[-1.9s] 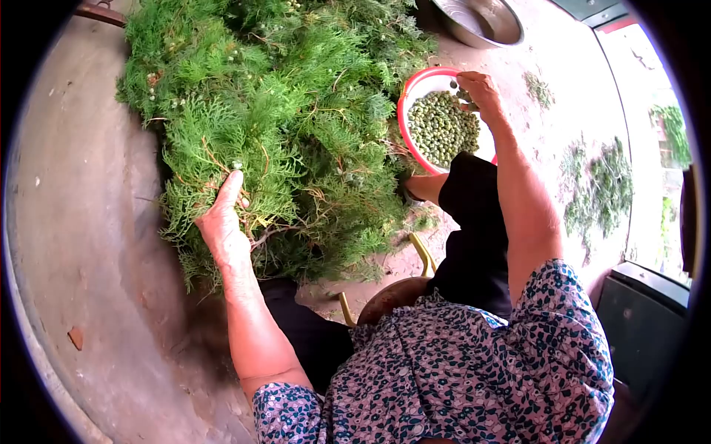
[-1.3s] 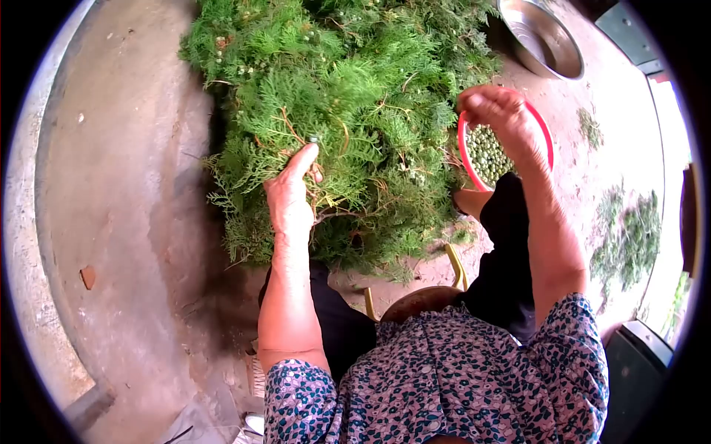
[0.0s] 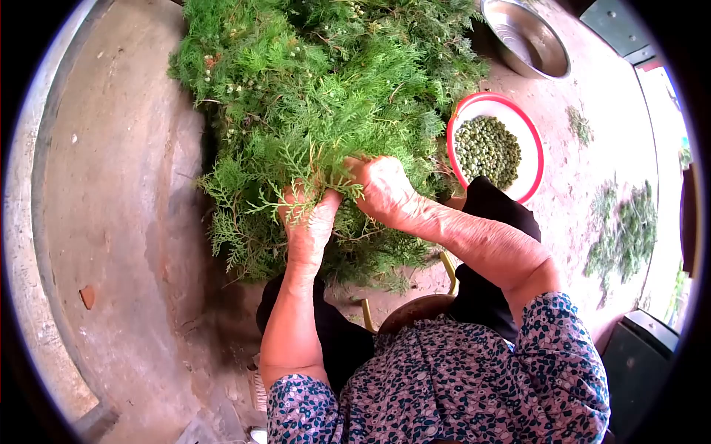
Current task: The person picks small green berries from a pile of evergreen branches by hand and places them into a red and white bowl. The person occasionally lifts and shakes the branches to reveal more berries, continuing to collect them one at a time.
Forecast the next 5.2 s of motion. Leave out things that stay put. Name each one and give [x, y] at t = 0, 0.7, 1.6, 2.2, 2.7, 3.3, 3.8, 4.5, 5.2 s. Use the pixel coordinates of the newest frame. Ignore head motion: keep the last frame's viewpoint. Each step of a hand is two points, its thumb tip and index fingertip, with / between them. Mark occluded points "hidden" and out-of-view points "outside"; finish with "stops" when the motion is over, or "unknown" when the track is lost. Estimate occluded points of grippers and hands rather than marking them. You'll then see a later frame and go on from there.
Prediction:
large forked evergreen branch: [333, 164] [307, 191] [318, 192] [319, 194] [336, 198] [347, 200] [351, 201] [357, 203] [357, 207]
left hand: [331, 188]/[328, 180] [248, 189]/[246, 186] [238, 202]/[244, 199] [256, 206]/[250, 205] [338, 233]/[330, 224] [368, 219]/[369, 207] [379, 227]/[377, 214] [388, 241]/[388, 231] [384, 241]/[384, 235]
right hand: [349, 181]/[345, 173] [503, 131]/[505, 124] [406, 174]/[396, 173] [377, 198]/[369, 190] [372, 227]/[364, 210] [379, 231]/[376, 214] [422, 195]/[420, 186] [400, 190]/[398, 184] [377, 240]/[376, 223]

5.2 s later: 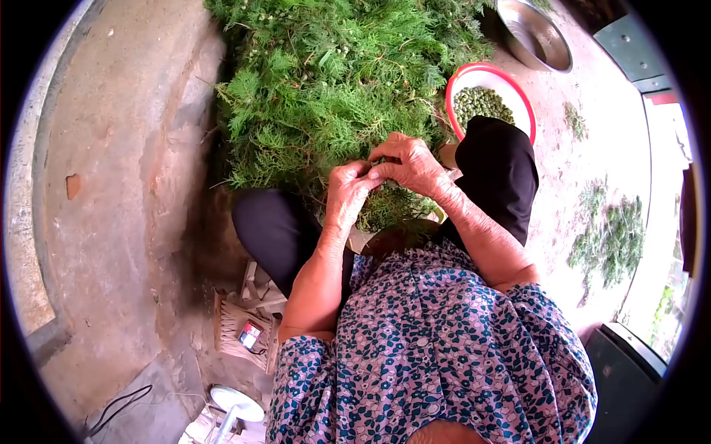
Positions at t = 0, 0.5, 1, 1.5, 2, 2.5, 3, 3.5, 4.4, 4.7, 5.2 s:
large forked evergreen branch: [355, 139] [359, 139] [362, 141] [361, 141] [364, 138] [364, 139] [362, 139] [364, 139] [365, 130] [360, 134] [341, 136]
left hand: [382, 178]/[381, 172] [381, 171]/[380, 167] [383, 170]/[381, 167] [379, 171]/[382, 172] [375, 166]/[374, 165] [380, 172]/[382, 173] [369, 158]/[369, 158] [374, 163]/[376, 166] [387, 162]/[379, 154] [359, 154]/[359, 153] [308, 144]/[308, 137]
right hand: [375, 173]/[375, 156] [425, 115]/[414, 122] [383, 166]/[383, 161] [388, 150]/[388, 160] [390, 162]/[385, 159] [385, 156]/[383, 161] [399, 151]/[397, 144] [386, 159]/[388, 166] [389, 143]/[383, 145] [413, 133]/[408, 140] [510, 120]/[529, 116]

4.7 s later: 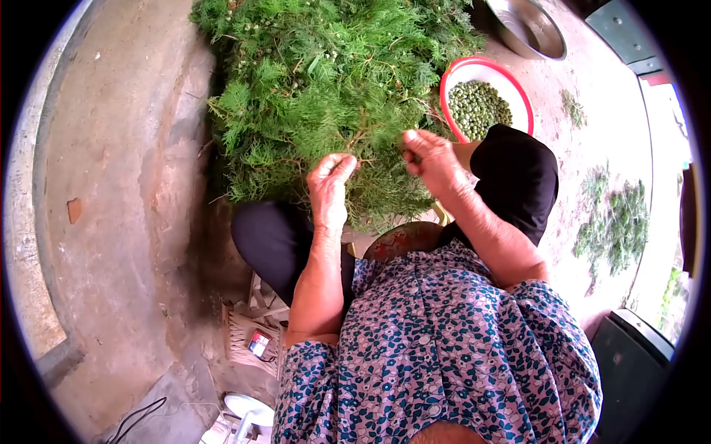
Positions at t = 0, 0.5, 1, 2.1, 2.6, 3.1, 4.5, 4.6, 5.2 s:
large forked evergreen branch: [353, 139] [334, 142] [339, 137] [327, 128] [335, 104] [352, 100] [374, 115] [373, 115] [352, 119]
left hand: [354, 160]/[353, 158] [302, 152]/[302, 146] [279, 139]/[281, 131] [300, 182]/[295, 186] [334, 152]/[323, 135] [391, 166]/[387, 140] [284, 158]/[288, 152] [283, 158]/[286, 151] [271, 163]/[264, 155]
right hand: [406, 134]/[402, 142] [505, 113]/[525, 108] [422, 154]/[413, 151] [384, 98]/[373, 102] [383, 127]/[370, 100] [375, 120]/[368, 113] [483, 103]/[478, 86] [486, 102]/[479, 87] [464, 100]/[450, 92]

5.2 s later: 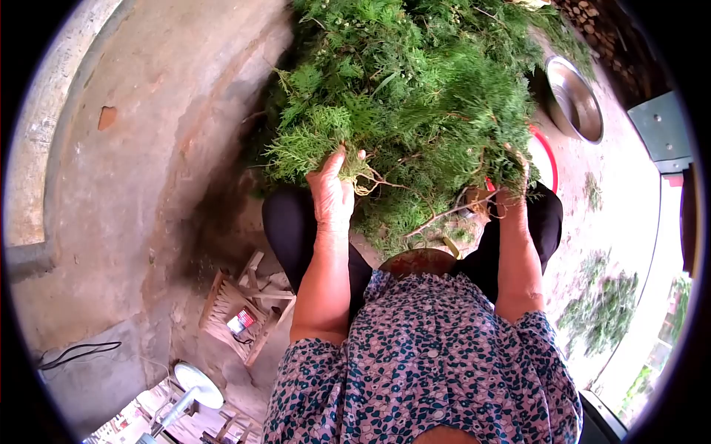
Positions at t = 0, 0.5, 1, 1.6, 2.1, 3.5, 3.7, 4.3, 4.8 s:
large forked evergreen branch: [422, 139] [385, 155] [386, 162] [393, 187] [391, 179] [390, 115] [380, 129] [388, 152] [453, 126]
left hand: [340, 149]/[332, 140] [354, 153]/[337, 142] [379, 163]/[374, 151] [345, 165]/[350, 160] [353, 169]/[362, 164] [359, 161]/[379, 150] [362, 160]/[382, 156] [395, 164]/[399, 160] [377, 161]/[378, 161]
right hand: [513, 155]/[504, 144] [463, 137]/[467, 128] [394, 158]/[392, 150] [514, 154]/[503, 151] [399, 201]/[401, 205] [405, 180]/[398, 171] [396, 179]/[393, 168] [453, 198]/[456, 196] [519, 158]/[525, 163]

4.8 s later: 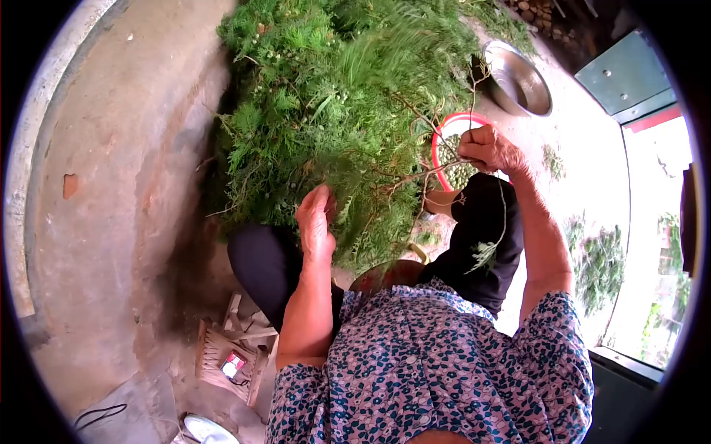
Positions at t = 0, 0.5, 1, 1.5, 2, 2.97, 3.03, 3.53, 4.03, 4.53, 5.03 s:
large forked evergreen branch: [389, 139] [387, 138] [401, 134] [387, 143] [385, 142] [517, 110] [542, 134] hidden hidden hidden hidden
left hand: [323, 188]/[326, 187] [314, 180]/[317, 171] [339, 182]/[349, 185] [326, 176]/[346, 170] [319, 174]/[333, 158] [316, 193]/[328, 188] [314, 195]/[324, 190] [275, 170]/[287, 167] [225, 146]/[234, 146] [228, 128]/[237, 127] [249, 118]/[256, 118]
right hand: [461, 154]/[468, 158] [470, 153]/[473, 160] [483, 173]/[484, 174] [480, 161]/[483, 164] [472, 135]/[464, 135] [554, 172]/[550, 175] [577, 191]/[573, 192] [601, 236]/[600, 232] [408, 171]/[406, 163] [364, 172]/[386, 157] [373, 161]/[373, 156]

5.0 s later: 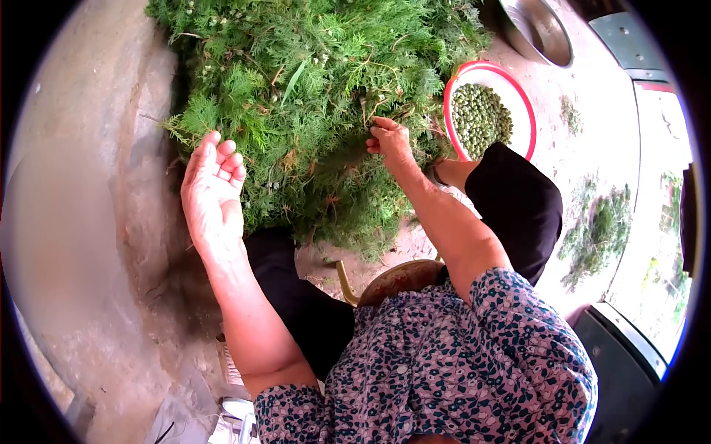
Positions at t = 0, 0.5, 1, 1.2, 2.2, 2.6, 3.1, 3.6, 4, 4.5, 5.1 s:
small evergreen sprig: [375, 94] [357, 81] [279, 84] [263, 113] [302, 177] [309, 188] [246, 162] [255, 154] [324, 126] hidden hidden
left hand: [204, 146]/[214, 136] [228, 141]/[236, 132] [290, 135]/[268, 109] [284, 126]/[266, 101] [292, 144]/[293, 132] [303, 155]/[305, 155] [176, 147]/[197, 132] [187, 143]/[202, 130] [205, 134]/[223, 119] [187, 146]/[200, 136] [187, 150]/[200, 137]
right hand: [370, 129]/[371, 120] [361, 116]/[360, 118] [309, 143]/[308, 146] [305, 167]/[312, 161] [303, 147]/[282, 116] [299, 131]/[293, 129] [479, 74]/[479, 66] [398, 141]/[377, 103] [456, 141]/[455, 139] [617, 189]/[616, 183] [394, 95]/[399, 98]

